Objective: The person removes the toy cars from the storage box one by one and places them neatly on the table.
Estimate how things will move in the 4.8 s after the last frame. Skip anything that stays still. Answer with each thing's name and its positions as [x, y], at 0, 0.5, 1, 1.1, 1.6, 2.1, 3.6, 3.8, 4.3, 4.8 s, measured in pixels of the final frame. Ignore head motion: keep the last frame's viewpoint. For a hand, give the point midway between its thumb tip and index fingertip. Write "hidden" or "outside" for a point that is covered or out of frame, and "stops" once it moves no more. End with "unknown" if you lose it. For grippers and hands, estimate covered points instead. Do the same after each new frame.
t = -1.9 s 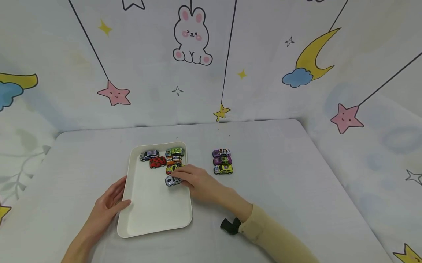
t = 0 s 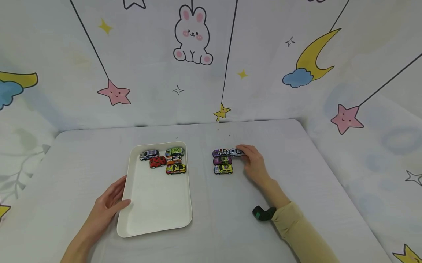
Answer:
right hand: [242, 152] [243, 152] [244, 153] [243, 152] [243, 152] [243, 152] [204, 157] [190, 164] [173, 171] [173, 170]

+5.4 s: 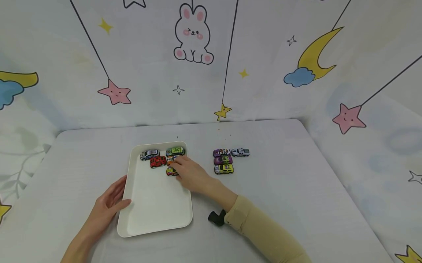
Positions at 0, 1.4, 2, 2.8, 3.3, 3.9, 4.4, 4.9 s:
yellow toy car with black and red markings: [174, 171] [172, 177] [170, 176] [180, 173] [200, 167] [225, 162] [241, 160] [241, 161]
right hand: [173, 172] [171, 177] [169, 176] [179, 174] [199, 168] [225, 162] [241, 160] [241, 162]

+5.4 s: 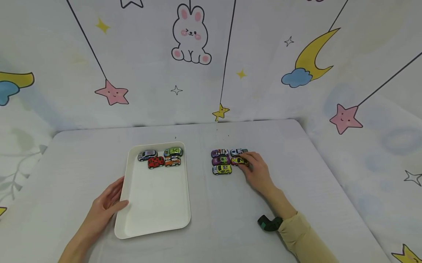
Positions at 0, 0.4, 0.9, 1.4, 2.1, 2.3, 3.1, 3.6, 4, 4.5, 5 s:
right hand: [241, 161] [243, 160] [244, 160] [244, 159] [244, 158] [242, 156] [192, 161] [173, 163] [174, 160] [173, 161] [173, 164]

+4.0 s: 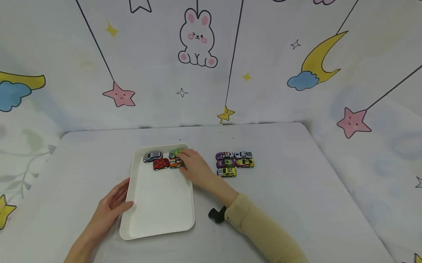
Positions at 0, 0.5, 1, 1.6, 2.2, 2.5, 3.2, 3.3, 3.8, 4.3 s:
orange and white toy car: [177, 164] [177, 164] [177, 166] [177, 166] [177, 169] [186, 168] [207, 166] [210, 165] [228, 167] [243, 165]
right hand: [179, 162] [178, 163] [178, 166] [177, 166] [178, 170] [187, 169] [208, 167] [212, 167] [231, 168] [245, 168]

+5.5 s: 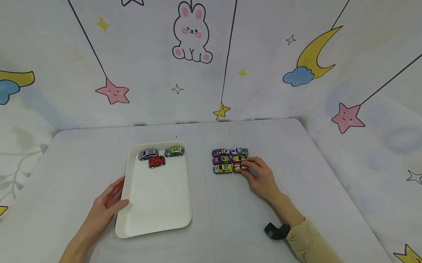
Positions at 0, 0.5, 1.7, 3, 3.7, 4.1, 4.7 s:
right hand: [243, 168] [244, 168] [243, 165] [176, 160] [173, 153] stops

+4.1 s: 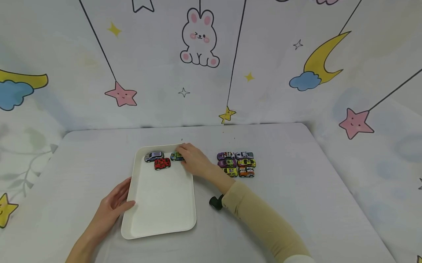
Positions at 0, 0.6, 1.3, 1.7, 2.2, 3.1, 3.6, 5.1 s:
green toy car: [178, 156] [177, 158] [176, 160] [177, 159] [177, 158] [187, 151] [214, 155] [262, 152]
right hand: [179, 156] [179, 158] [178, 158] [178, 158] [178, 157] [189, 153] [216, 155] [265, 152]

